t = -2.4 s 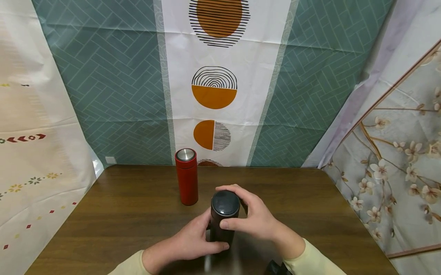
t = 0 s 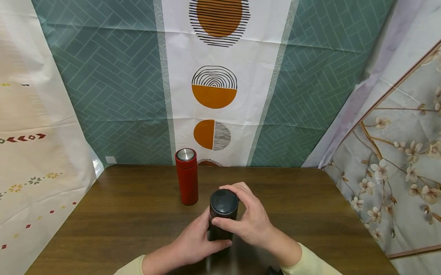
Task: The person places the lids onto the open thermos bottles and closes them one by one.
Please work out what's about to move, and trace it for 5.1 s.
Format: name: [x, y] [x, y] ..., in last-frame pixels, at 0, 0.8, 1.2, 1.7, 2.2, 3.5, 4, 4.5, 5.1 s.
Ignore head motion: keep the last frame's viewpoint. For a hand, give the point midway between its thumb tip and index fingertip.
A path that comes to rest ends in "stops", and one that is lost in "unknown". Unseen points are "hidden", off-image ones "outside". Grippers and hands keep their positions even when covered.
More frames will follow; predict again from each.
black thermos bottle: [220, 233] [220, 243] [220, 242] [219, 237] [219, 233] [222, 244] [221, 242] [220, 239] [220, 235]
black thermos lid: [224, 205] [224, 216] [223, 214] [223, 209] [223, 205] [224, 213] [224, 214] [224, 212] [224, 209]
left hand: [228, 224] [225, 237] [226, 234] [226, 229] [227, 223] [229, 237] [227, 234] [227, 231] [228, 226]
right hand: [214, 205] [215, 217] [215, 216] [214, 211] [213, 207] [215, 213] [215, 216] [215, 214] [215, 210]

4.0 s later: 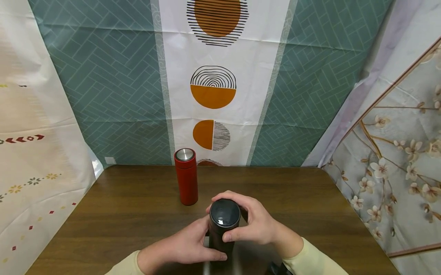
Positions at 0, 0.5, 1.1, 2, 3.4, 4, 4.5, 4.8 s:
black thermos bottle: [221, 244] [221, 241] [220, 237] [220, 235] [223, 219] [226, 203] [227, 191] [228, 186]
black thermos lid: [225, 216] [224, 214] [224, 210] [223, 206] [226, 195] [230, 179] [230, 167] [231, 161]
left hand: [228, 236] [228, 233] [228, 228] [227, 226] [228, 215] [231, 199] [231, 188] [230, 183]
right hand: [215, 218] [215, 216] [215, 211] [215, 207] [220, 195] [225, 180] [226, 168] [227, 162]

